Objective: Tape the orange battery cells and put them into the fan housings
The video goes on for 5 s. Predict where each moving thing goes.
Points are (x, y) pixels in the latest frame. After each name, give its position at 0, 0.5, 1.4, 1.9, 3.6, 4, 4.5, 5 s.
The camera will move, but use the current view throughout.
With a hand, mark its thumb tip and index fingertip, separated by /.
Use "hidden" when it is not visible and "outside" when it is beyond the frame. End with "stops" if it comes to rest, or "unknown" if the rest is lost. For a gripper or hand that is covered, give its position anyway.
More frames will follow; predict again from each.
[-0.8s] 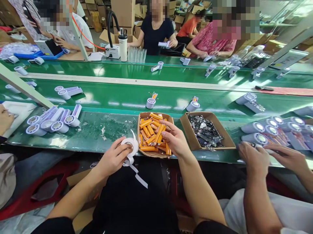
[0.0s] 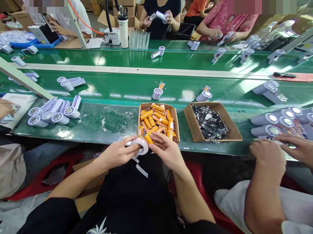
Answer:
white tape roll: (139, 146) (128, 144) (111, 132) stops
orange battery cell: (148, 139) (198, 124) (156, 145) (187, 148) (196, 130) (152, 87) (139, 93) (142, 91)
lavender fan housing: (72, 84) (72, 84) (72, 84) (72, 84) (124, 87) (134, 96) (134, 96) (138, 96)
left hand: (134, 150)/(140, 150) (123, 152)/(129, 151) (145, 150)/(146, 152) (137, 152)/(145, 150) (122, 94)/(122, 91) (130, 100)/(132, 101) (137, 94)/(138, 95) (142, 93)/(141, 93)
right hand: (148, 145)/(150, 136) (183, 130)/(189, 123) (154, 148)/(155, 142) (194, 154)/(186, 139) (189, 127)/(196, 115) (152, 94)/(156, 86) (142, 98)/(140, 94) (142, 101)/(140, 100)

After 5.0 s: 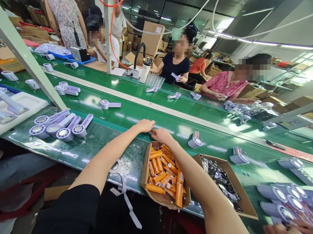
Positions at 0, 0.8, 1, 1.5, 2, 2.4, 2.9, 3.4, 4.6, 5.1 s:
white tape roll: (115, 166) (115, 166) (115, 164) (129, 175) (138, 177) (142, 191) (145, 197) outside (121, 163) (121, 163)
orange battery cell: (158, 129) (164, 128) (184, 136) stops
orange battery cell: hidden hidden hidden hidden hidden (189, 199) (182, 225) (222, 220) (181, 152) (155, 126)
lavender fan housing: (151, 131) (159, 128) (178, 136) stops
lavender fan housing: (109, 104) (109, 104) (109, 104) (109, 104) (109, 104) (109, 104) (109, 104) (109, 104) (142, 128) (146, 129)
left hand: (153, 126)/(152, 126) (154, 129)/(152, 125) (118, 164)/(120, 158) (123, 181)/(128, 180) (130, 182)/(139, 183) (133, 193)/(144, 197) (139, 202)/(142, 204) outside (136, 128)/(140, 129) (143, 128)/(143, 128)
right hand: (151, 134)/(150, 132) (174, 139)/(170, 139) (186, 194)/(180, 194) (133, 224)/outside (154, 156)/(150, 150) (175, 185)/(175, 180) (160, 206)/(157, 187) (196, 198)/(194, 189) (175, 154)/(184, 146) (151, 128)/(153, 124)

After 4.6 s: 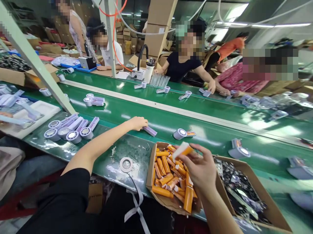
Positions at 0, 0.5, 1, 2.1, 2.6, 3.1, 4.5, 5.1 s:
white tape roll: (126, 164) (126, 164) (126, 164) (135, 173) (137, 177) (146, 187) (152, 202) (128, 162)
orange battery cell: (182, 151) (160, 127) (154, 131) (182, 131) stops
orange battery cell: hidden hidden hidden hidden hidden (194, 197) (194, 227) (217, 199)
lavender fan housing: (146, 129) (150, 130) (150, 132) (181, 138) stops
left hand: (141, 129)/(145, 130) (149, 129)/(149, 129) (153, 125)/(152, 127) (133, 184)/(139, 180) (130, 186)/(141, 186) (138, 193)/(148, 194) (160, 218)/(158, 209) (123, 122)/(123, 121)
right hand: (180, 155)/(191, 147) (156, 128)/(158, 124) (154, 132)/(152, 130) (142, 207)/(139, 204) (164, 186)/(158, 175) (190, 184)/(187, 174) (172, 203)/(173, 192) (201, 190)/(211, 182)

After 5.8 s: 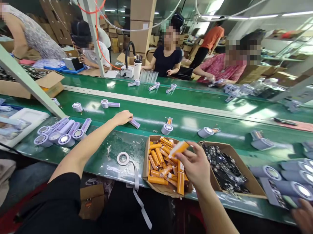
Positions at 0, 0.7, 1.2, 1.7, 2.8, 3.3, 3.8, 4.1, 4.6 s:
white tape roll: (123, 158) (123, 158) (123, 158) (126, 158) (141, 171) (151, 182) (152, 183) (153, 173) (149, 211)
orange battery cell: (179, 149) (143, 120) (140, 123) (171, 133) stops
orange battery cell: hidden hidden hidden hidden (181, 153) (183, 160) (166, 182) (173, 176) (212, 170)
lavender fan housing: (132, 121) (135, 121) (137, 122) (164, 130) stops
left hand: (131, 119)/(131, 119) (137, 118)/(138, 119) (139, 117)/(139, 118) (124, 167)/(127, 166) (134, 177)/(141, 176) (147, 185)/(154, 184) (150, 190)/(157, 190) (154, 185)/(158, 177) (145, 199)/(149, 199)
right hand: (175, 152)/(184, 143) (144, 123)/(142, 119) (144, 126)/(140, 122) (159, 185)/(154, 176) (184, 152)/(181, 143) (183, 170)/(175, 164) (163, 189)/(159, 170) (168, 175)/(169, 163) (198, 171)/(203, 163)

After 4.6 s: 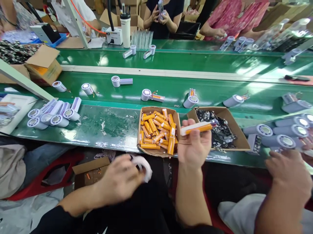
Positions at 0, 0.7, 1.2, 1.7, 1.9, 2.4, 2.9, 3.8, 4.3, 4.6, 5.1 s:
white tape roll: (141, 169) (125, 140) (125, 140) (125, 140) (125, 140) (125, 140) (125, 140) (124, 160) (119, 170) (132, 163) (137, 161)
orange battery cell: (197, 128) (171, 132) (152, 119) (133, 94) (132, 99) (131, 105) (135, 104) (147, 101) stops
orange battery cell: hidden hidden hidden hidden hidden hidden hidden hidden hidden (166, 136) (174, 150)
lavender fan housing: (120, 81) (124, 82) (128, 105) (128, 107) (129, 106) (132, 105) (140, 97) stops
left hand: (137, 161)/(140, 161) (129, 88)/(129, 86) (130, 105)/(129, 103) (122, 103)/(121, 101) (129, 106)/(130, 105) (132, 101)/(134, 102) (128, 119)/(132, 116) (108, 171)/(122, 167) (104, 191)/(111, 185) (122, 172)/(128, 174) (132, 161)/(133, 169)
right hand: (184, 132)/(192, 125) (172, 134)/(181, 135) (150, 122)/(152, 116) (132, 95)/(134, 90) (131, 100)/(133, 97) (133, 109)/(132, 103) (149, 119)/(146, 112) (154, 156)/(150, 167) (160, 145)/(162, 142) (167, 142)/(163, 133) (179, 153)/(180, 142)

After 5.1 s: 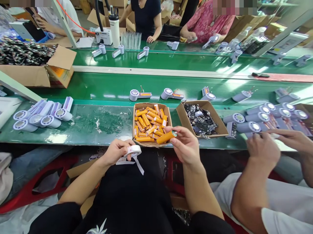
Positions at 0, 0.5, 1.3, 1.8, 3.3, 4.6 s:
white tape roll: (133, 151) (138, 152) (142, 146) (125, 148) (104, 125) (104, 125)
orange battery cell: (166, 137) (145, 151) (162, 141) (199, 123) (139, 90) (131, 93)
left hand: (129, 150)/(130, 159) (141, 144)/(134, 160) (133, 137)/(141, 146) (126, 141)/(130, 153) (123, 91)/(124, 92) (127, 91)/(125, 87)
right hand: (170, 139)/(171, 130) (148, 155)/(139, 145) (166, 144)/(171, 137) (195, 115)/(193, 112) (137, 92)/(140, 88) (139, 95)/(135, 94)

